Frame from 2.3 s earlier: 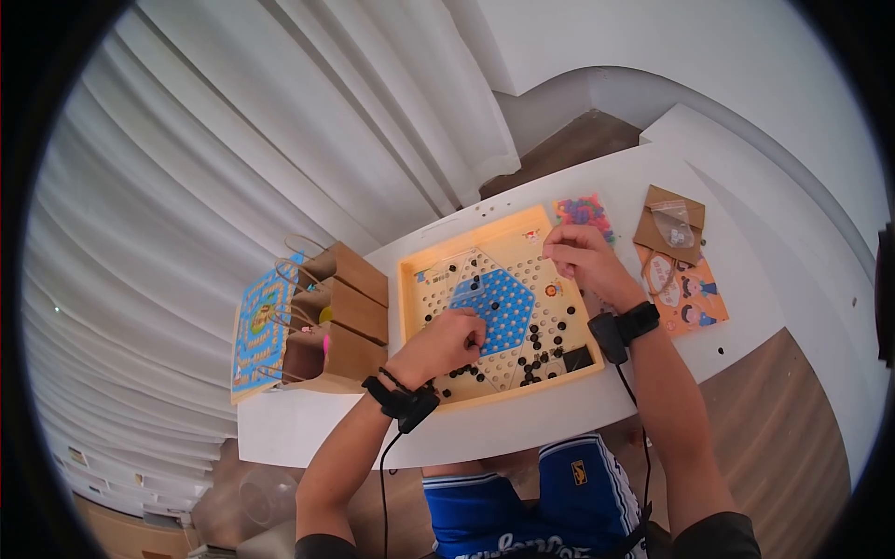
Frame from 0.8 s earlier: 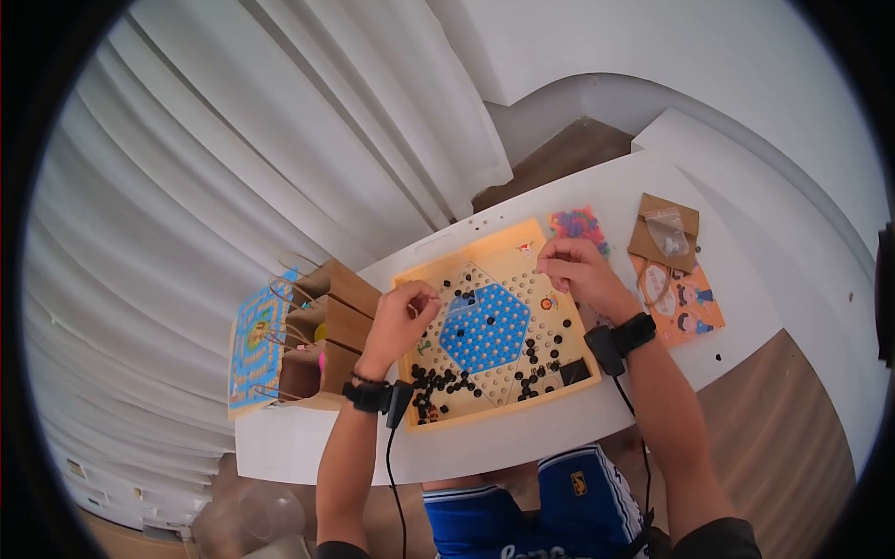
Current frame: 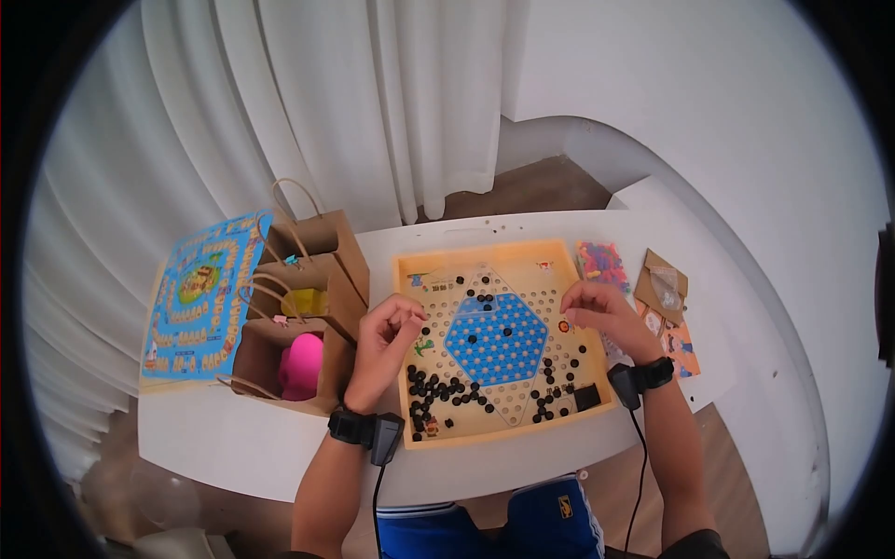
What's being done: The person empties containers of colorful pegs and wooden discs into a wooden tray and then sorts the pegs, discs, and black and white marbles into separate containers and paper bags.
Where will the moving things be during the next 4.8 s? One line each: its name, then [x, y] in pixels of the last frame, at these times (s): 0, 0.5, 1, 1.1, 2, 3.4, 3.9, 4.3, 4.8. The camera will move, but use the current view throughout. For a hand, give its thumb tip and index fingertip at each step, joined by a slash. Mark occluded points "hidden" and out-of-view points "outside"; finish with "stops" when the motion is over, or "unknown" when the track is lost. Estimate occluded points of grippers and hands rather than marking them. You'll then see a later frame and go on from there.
left hand: [419, 317]/[421, 321] [414, 312]/[420, 317] [411, 318]/[410, 281] [412, 321]/[410, 273] [404, 340]/[416, 290] stops
right hand: [569, 310]/[567, 310] [539, 359]/[539, 349] [529, 393]/[531, 367] [534, 398]/[532, 371] [530, 390]/[525, 381] [451, 404]/[448, 395] [479, 332]/[474, 326] [492, 328]/[484, 318] [492, 358]/[492, 348]

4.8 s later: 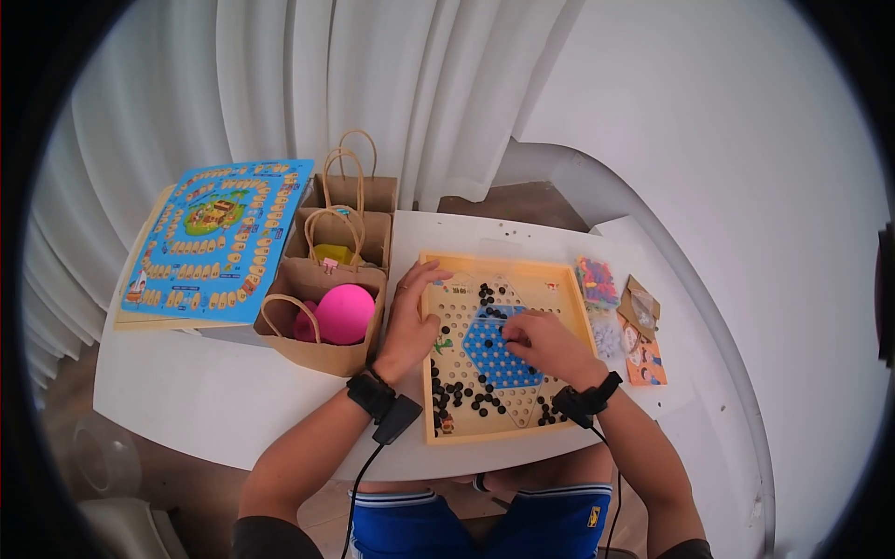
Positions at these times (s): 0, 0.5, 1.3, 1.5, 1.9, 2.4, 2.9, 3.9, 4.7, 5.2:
black disc: hidden hidden [511, 323] [509, 320] [516, 331] [509, 290] hidden hidden hidden hidden
bunch of black discs: hidden hidden hidden hidden hidden hidden hidden hidden [447, 391] [490, 362]
right hand: [511, 347]/[510, 338] [508, 335]/[505, 332] [519, 324]/[519, 315] [512, 324]/[516, 317] [520, 341]/[520, 331] [514, 295]/[514, 286] [492, 353]/[490, 345] [502, 348]/[498, 335] [444, 406]/[436, 386] [478, 369]/[473, 368]

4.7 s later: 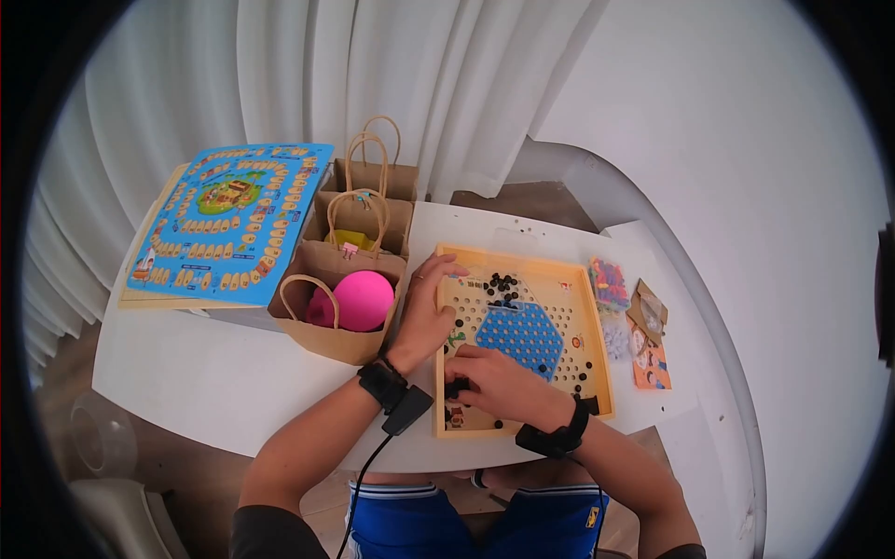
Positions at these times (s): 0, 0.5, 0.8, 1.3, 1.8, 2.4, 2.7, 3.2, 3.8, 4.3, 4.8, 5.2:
bunch of black discs: [459, 384] [503, 357] [523, 288] hidden hidden hidden hidden hidden hidden hidden hidden hidden
bunch of black discs: hidden hidden [473, 383] [467, 392] [509, 311] hidden hidden hidden hidden hidden hidden hidden
bunch of black discs: hidden hidden hidden hidden [455, 389] [456, 386] [469, 377] [519, 304] hidden hidden hidden hidden
bunch of black discs: hidden hidden hidden hidden hidden hidden hidden [461, 389] [461, 389] [475, 384] [510, 288] hidden
left hand: [439, 312]/[461, 276] [441, 310]/[461, 275] [440, 310]/[461, 275] [440, 310]/[462, 276] [440, 311]/[461, 277] [439, 310]/[461, 275] [439, 310]/[461, 275] [440, 310]/[461, 276] [440, 309]/[460, 275] [440, 309]/[460, 275] [440, 309]/[459, 275] [441, 309]/[451, 260]
right hand: [455, 399]/[448, 379] [491, 364]/[486, 363] [526, 294]/[521, 285] [468, 403]/[461, 387] [506, 323]/[499, 312] [452, 404]/[447, 373] [459, 388]/[455, 374] [518, 321]/[513, 308] [453, 415]/[447, 374] [464, 397]/[459, 390] [510, 297]/[504, 281] [467, 293]/[453, 272]

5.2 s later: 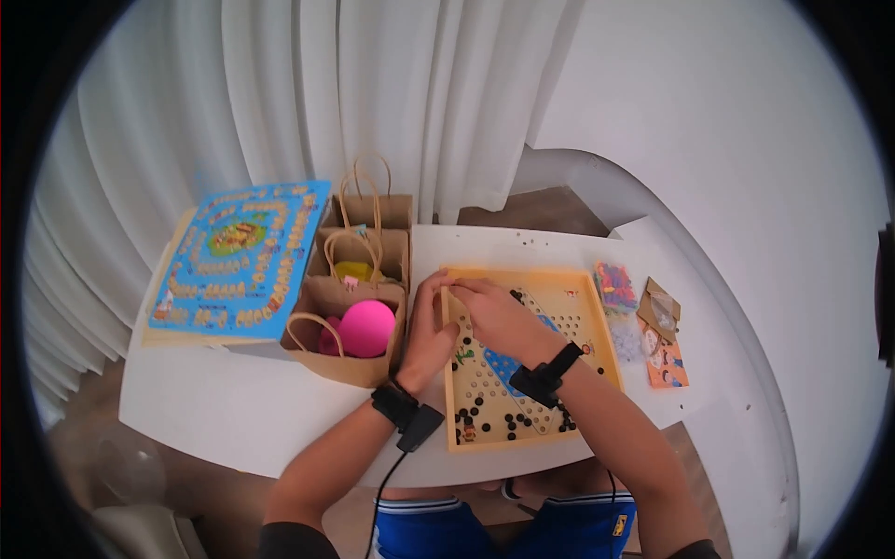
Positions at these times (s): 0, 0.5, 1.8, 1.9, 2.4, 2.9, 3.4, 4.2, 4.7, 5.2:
bunch of black discs: hidden hidden hidden [474, 407] [472, 411] [495, 400] hidden hidden hidden hidden
right hand: [471, 312]/[456, 292] [473, 353]/[465, 341] [483, 381]/[473, 364] [470, 382]/[460, 365] [483, 415]/[479, 404] [500, 408]/[496, 402] [530, 385]/[524, 371] [521, 385]/[519, 382] [507, 426]/[484, 399] [472, 429]/[470, 418]

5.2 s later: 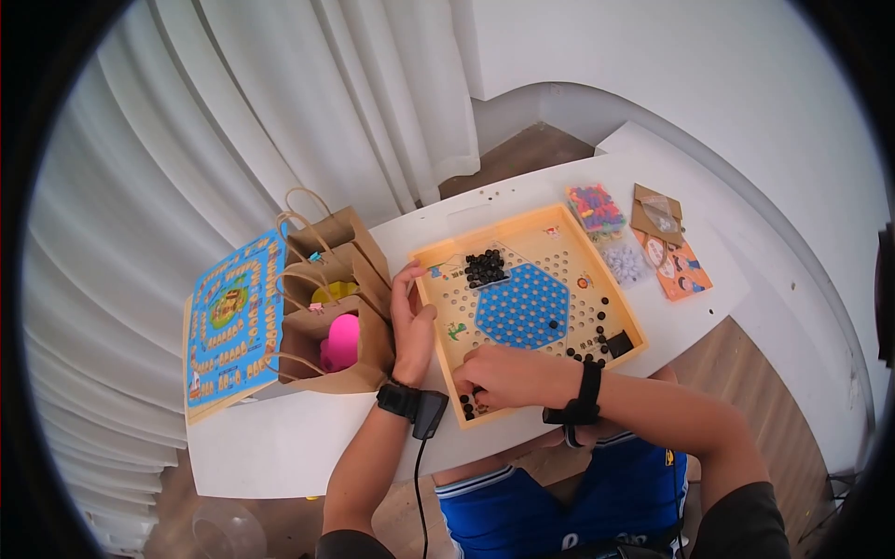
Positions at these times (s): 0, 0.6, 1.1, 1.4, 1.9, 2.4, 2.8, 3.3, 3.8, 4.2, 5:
bunch of black discs: [473, 393] [491, 365] [501, 258] hidden hidden hidden hidden hidden hidden hidden hidden
bunch of black discs: hidden hidden [466, 405] [466, 405] [466, 405] [466, 405] [471, 405] [477, 405] [476, 381] [490, 283] hidden
left hand: [432, 313]/[424, 272] [432, 313]/[424, 272] [430, 313]/[424, 272] [433, 315]/[426, 273] [433, 315]/[428, 269] [454, 322]/[467, 295] [479, 405]/[490, 377] [479, 392]/[481, 386] [481, 382]/[485, 371] [494, 306]/[499, 291] [487, 405]/[493, 386]
right hand: [479, 400]/[475, 390] [493, 369]/[490, 368] [503, 262]/[498, 256] [580, 242]/[574, 243] [607, 230]/[598, 236] [601, 236]/[597, 244] stops

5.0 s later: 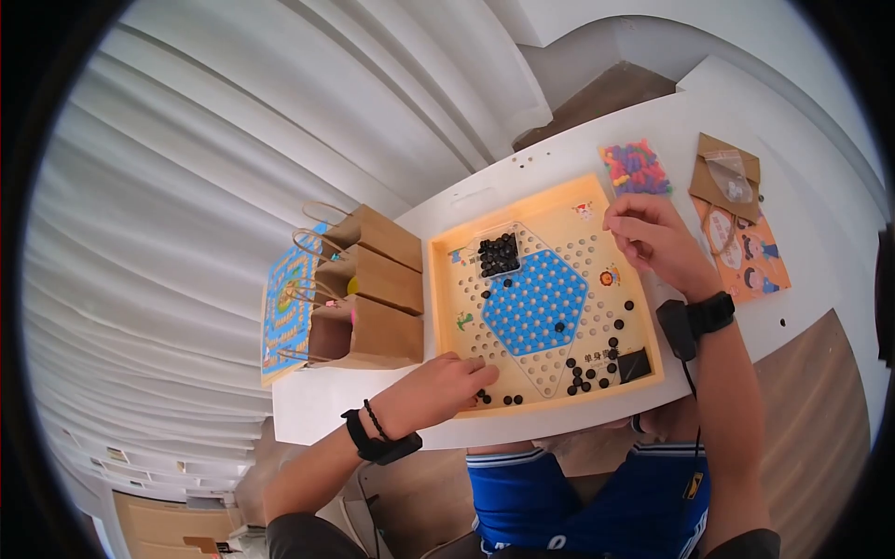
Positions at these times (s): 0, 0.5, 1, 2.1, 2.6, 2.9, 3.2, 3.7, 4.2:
bunch of black discs: [482, 395] [487, 392] [489, 258] hidden hidden hidden hidden hidden hidden
black disc: [485, 293] [485, 293] [485, 293] hidden [500, 298] [495, 299] [486, 265] hidden hidden
left hand: [472, 401]/[478, 384] [486, 395]/[489, 388] [492, 266]/[493, 253] [493, 298]/[507, 281] [498, 307]/[503, 299] [494, 308]/[499, 301] [489, 277]/[491, 264] [571, 349]/[573, 318] [579, 379]/[584, 368]

